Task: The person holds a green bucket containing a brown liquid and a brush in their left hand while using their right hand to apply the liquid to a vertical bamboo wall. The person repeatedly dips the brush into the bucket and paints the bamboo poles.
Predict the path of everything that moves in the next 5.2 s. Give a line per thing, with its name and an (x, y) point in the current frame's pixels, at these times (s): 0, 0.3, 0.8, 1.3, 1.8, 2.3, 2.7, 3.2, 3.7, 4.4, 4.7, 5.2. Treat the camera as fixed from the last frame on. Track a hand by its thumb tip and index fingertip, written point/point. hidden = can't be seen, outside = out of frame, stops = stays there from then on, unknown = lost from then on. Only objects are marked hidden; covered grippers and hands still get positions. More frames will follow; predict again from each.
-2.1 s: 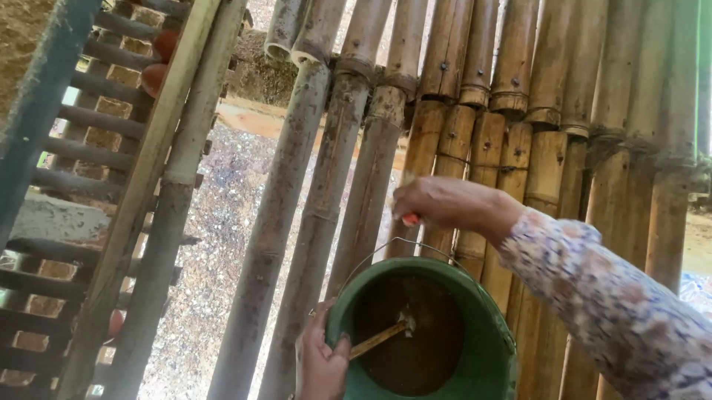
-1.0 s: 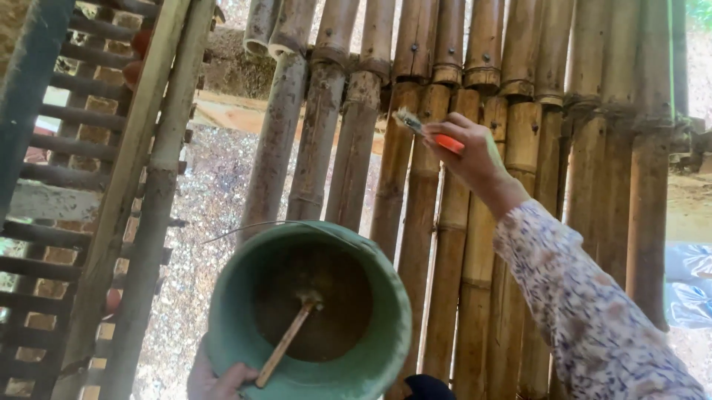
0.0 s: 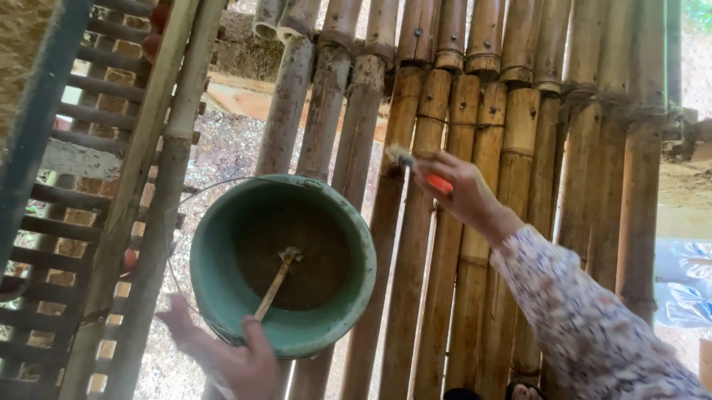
paintbrush with orange handle: (419, 170) (406, 220) (433, 203) (452, 227) (446, 273) (446, 285) (456, 187) (450, 219) (303, 258) (424, 181) (417, 297) (416, 316)
left hand: (244, 324)/(177, 300) (378, 311)/(360, 280) (373, 289)/(355, 268) (377, 288)/(350, 273) (381, 286)/(355, 269) (378, 284)/(352, 272) stops
right hand: (418, 176)/(414, 167) (412, 234)/(400, 225) (436, 215)/(432, 205) (459, 249)/(452, 235) (461, 295)/(449, 288) (462, 312)/(453, 302) (455, 199)/(457, 192) (456, 243)/(455, 236) (309, 260)/(311, 250) (433, 198)/(437, 200) (435, 346)/(434, 325) (433, 354)/(429, 339)

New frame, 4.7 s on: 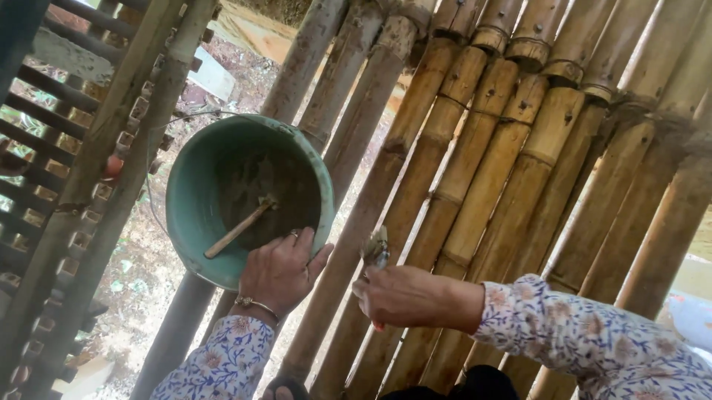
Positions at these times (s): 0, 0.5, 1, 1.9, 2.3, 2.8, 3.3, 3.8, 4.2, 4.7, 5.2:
paintbrush with orange handle: (376, 276) (372, 294) (402, 241) (400, 336) (414, 253) (460, 159) (423, 192) (377, 267) (386, 237) (443, 166) (434, 187)
left hand: (332, 253)/(310, 240) (329, 251)/(309, 236) (331, 252)/(310, 236) (331, 251)/(308, 236) (330, 251)/(309, 238) (331, 251)/(308, 235) (332, 251)/(310, 236) (334, 251)/(311, 234) (332, 252)/(312, 231) (329, 255)/(312, 232) (314, 271)/(321, 244)
right hand: (378, 327)/(385, 307) (375, 334)/(377, 320) (400, 284)/(405, 267) (407, 369)/(407, 359) (414, 298)/(415, 286) (451, 182)/(452, 172) (422, 238)/(417, 224) (377, 294)/(382, 285) (389, 268)/(387, 265) (439, 184)/(437, 170) (426, 207)/(430, 190)

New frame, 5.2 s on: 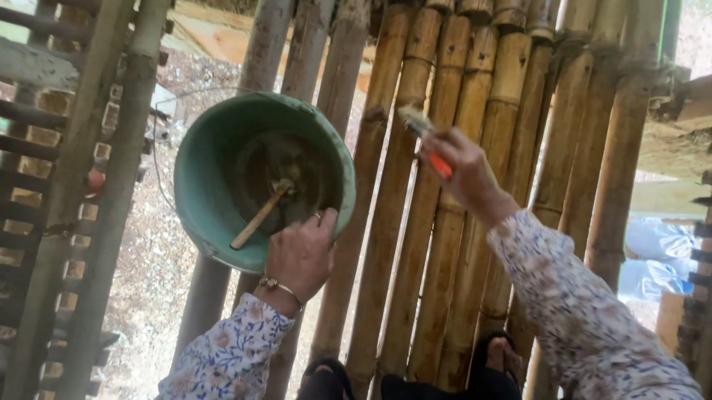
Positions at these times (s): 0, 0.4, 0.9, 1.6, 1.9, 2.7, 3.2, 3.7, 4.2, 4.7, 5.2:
paintbrush with orange handle: (425, 140) (403, 285) (395, 241) (401, 160) (284, 172) (407, 133) (393, 171) (370, 267) (384, 259) (414, 177) (419, 178)
left hand: (332, 243)/(332, 216) (324, 241)/(330, 221) (327, 246)/(329, 215) (341, 238)/(322, 232) (338, 226)/(325, 222) (342, 224)/(329, 231) stops
right hand: (422, 160)/(422, 143) (404, 300)/(398, 287) (396, 258)/(388, 251) (386, 175)/(383, 165) (278, 180)/(286, 177) (410, 154)/(402, 133) (402, 159)/(392, 147) (388, 305)/(385, 293) (387, 279)/(383, 258) (413, 188)/(412, 174) (417, 189)/(417, 175)

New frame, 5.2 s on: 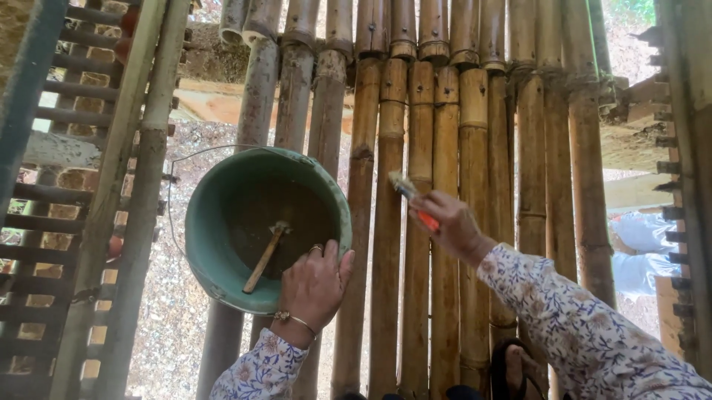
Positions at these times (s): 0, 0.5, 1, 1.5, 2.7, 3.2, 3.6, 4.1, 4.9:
green plastic bucket: (268, 230) (269, 231) (269, 230) (267, 230) (265, 231) (262, 238) (261, 241) (261, 240) (267, 209)
paintbrush with orange handle: (414, 202) (388, 173) (388, 252) (404, 262) (392, 265) (395, 201) (372, 230) (362, 192) (375, 81)
left hand: (352, 255)/(337, 260) (354, 259)/(335, 253) (355, 259)/(335, 256) (353, 259)/(333, 255) (349, 269)/(326, 263) (344, 282)/(320, 280) (343, 282)/(320, 278) (343, 280)/(321, 278) (342, 248)/(324, 249)
right hand: (414, 212)/(412, 199) (395, 190)/(394, 190) (404, 293)/(401, 297) (413, 288)/(416, 277) (396, 295)/(387, 289) (406, 220)/(401, 211) (380, 237)/(373, 228) (374, 216)/(370, 213) (375, 97)/(368, 86)

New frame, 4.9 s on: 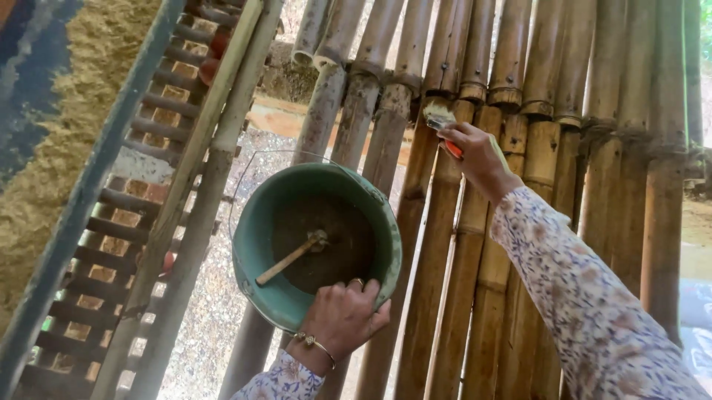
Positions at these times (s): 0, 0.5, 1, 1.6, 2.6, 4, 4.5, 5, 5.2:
green plastic bucket: (317, 249) (322, 231) (322, 230) (321, 228) (318, 262) (302, 294) stops
paintbrush with orange handle: (445, 129) (440, 131) (416, 152) (409, 280) (432, 283) (437, 279) (419, 265) (387, 389) (417, 307)
left hand: (389, 305)/(369, 301) (389, 289)/(371, 285) (390, 287)/(371, 286) (387, 285)/(371, 282) (391, 326)/(364, 311) (362, 378)/(334, 364) (353, 382)/(327, 361) stops
right hand: (442, 145)/(437, 133) (439, 149)/(434, 137) (423, 153)/(416, 141) (424, 297)/(419, 301) (432, 303)/(428, 290) (439, 289)/(435, 280) (419, 290)/(421, 277) outside (426, 331)/(414, 316)

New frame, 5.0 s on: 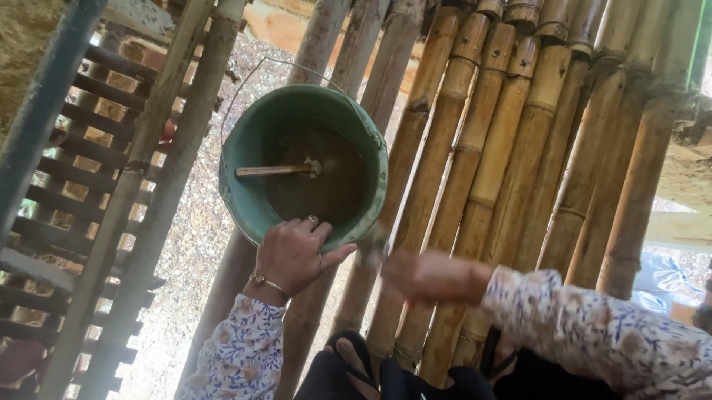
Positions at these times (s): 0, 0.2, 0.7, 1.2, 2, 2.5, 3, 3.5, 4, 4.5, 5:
paintbrush with orange handle: (380, 262) (413, 201) (404, 219) (424, 165) (385, 238) (427, 133) (389, 316) (423, 204) (416, 282) (437, 251) (409, 210)
right hand: (390, 304)/(392, 294) (419, 224)/(410, 209) (406, 240)/(399, 230) (421, 183)/(419, 168) (387, 264)/(386, 256) (423, 150)/(422, 138) (398, 337)/(386, 327) (425, 239)/(423, 230) (417, 297)/(420, 288) (440, 263)/(440, 257) (426, 228)/(410, 220)

